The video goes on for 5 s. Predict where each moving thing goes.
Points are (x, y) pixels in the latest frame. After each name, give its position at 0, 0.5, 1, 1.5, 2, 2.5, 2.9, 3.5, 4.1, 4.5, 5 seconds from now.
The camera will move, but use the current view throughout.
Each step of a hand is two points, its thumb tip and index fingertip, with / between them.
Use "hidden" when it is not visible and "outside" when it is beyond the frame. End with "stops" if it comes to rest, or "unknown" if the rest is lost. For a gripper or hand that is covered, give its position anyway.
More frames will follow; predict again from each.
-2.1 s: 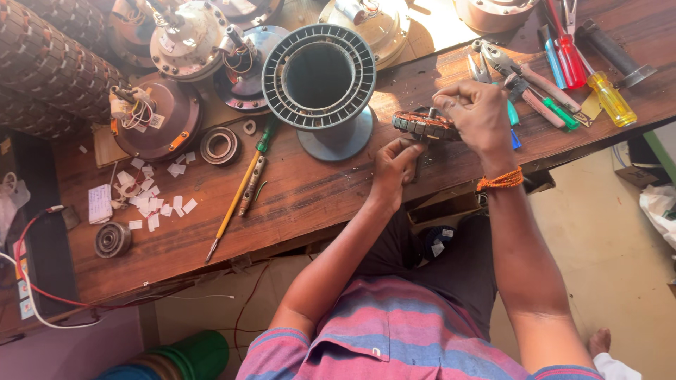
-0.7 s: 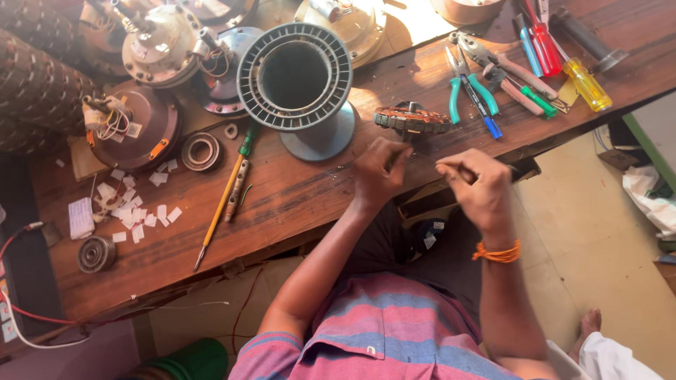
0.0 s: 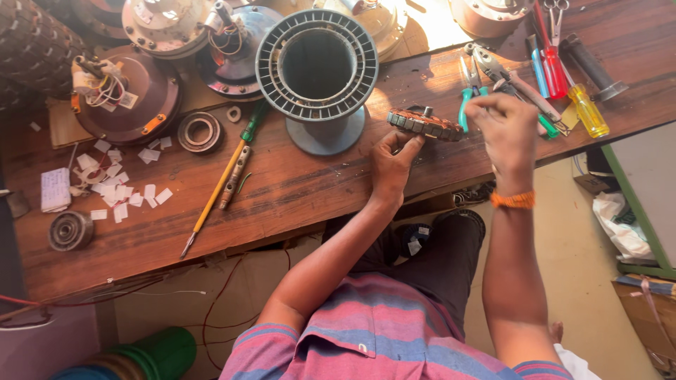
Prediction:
copper-wound fan stator: (425, 123) (421, 124) (422, 124) (434, 130) (431, 130) (430, 124) (409, 120) (393, 121) (415, 131) stops
left hand: (420, 135)/(421, 142) (415, 137)/(417, 142) (423, 144)/(417, 131) (422, 149)/(446, 97) (413, 143)/(434, 117) (409, 135)/(430, 116) (380, 146)/(402, 134) (372, 158)/(386, 143) (390, 170)/(399, 157) (407, 157)/(413, 154) (421, 161)/(416, 156)
right hand: (467, 107)/(469, 105) (440, 154)/(440, 149) (449, 98)/(452, 96) (473, 137)/(475, 136) (417, 166)/(418, 162) (402, 155)/(402, 145) (389, 151)/(392, 143) (378, 162)/(380, 152) (435, 168)/(436, 161) (431, 120)/(428, 115) (447, 106)/(449, 102)

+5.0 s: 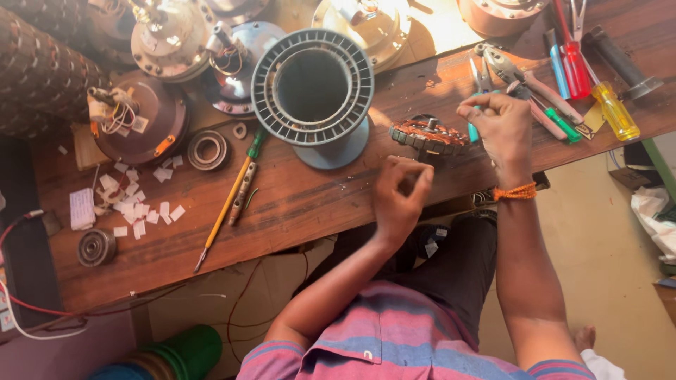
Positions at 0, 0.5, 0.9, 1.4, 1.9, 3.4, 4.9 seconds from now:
left hand: (432, 169)/(426, 163) (426, 162)/(441, 119) (427, 162)/(454, 136) (408, 167)/(423, 161) (423, 170)/(417, 164) (420, 167)/(428, 160) (427, 164)/(446, 150)
right hand: (460, 107)/(463, 103) (457, 171)/(455, 166) (425, 178)/(425, 175) (429, 195)/(430, 190) (434, 145)/(438, 142) (448, 180)/(448, 174) (439, 168)/(439, 168)

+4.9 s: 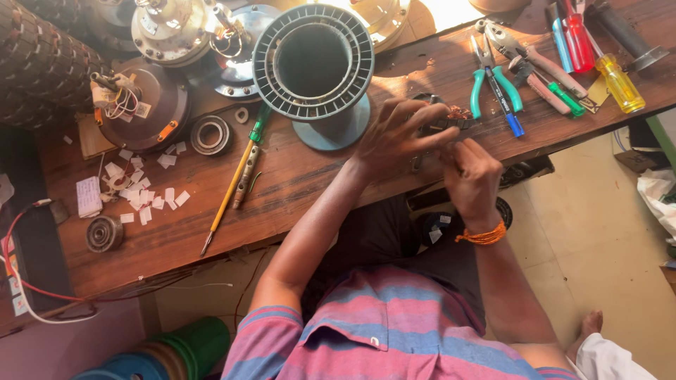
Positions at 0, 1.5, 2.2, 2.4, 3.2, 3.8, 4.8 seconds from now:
left hand: (428, 146)/(447, 130) (429, 125)/(425, 131) (431, 150)/(439, 136) (439, 148)/(436, 140) (432, 124)/(431, 129) (432, 138)/(435, 132) (418, 134)/(421, 130)
right hand: (441, 149)/(441, 149) (453, 92)/(454, 88) (438, 155)/(442, 153) (462, 159)/(463, 155) (479, 107)/(482, 105) (440, 147)/(442, 142) (458, 143)/(458, 142)

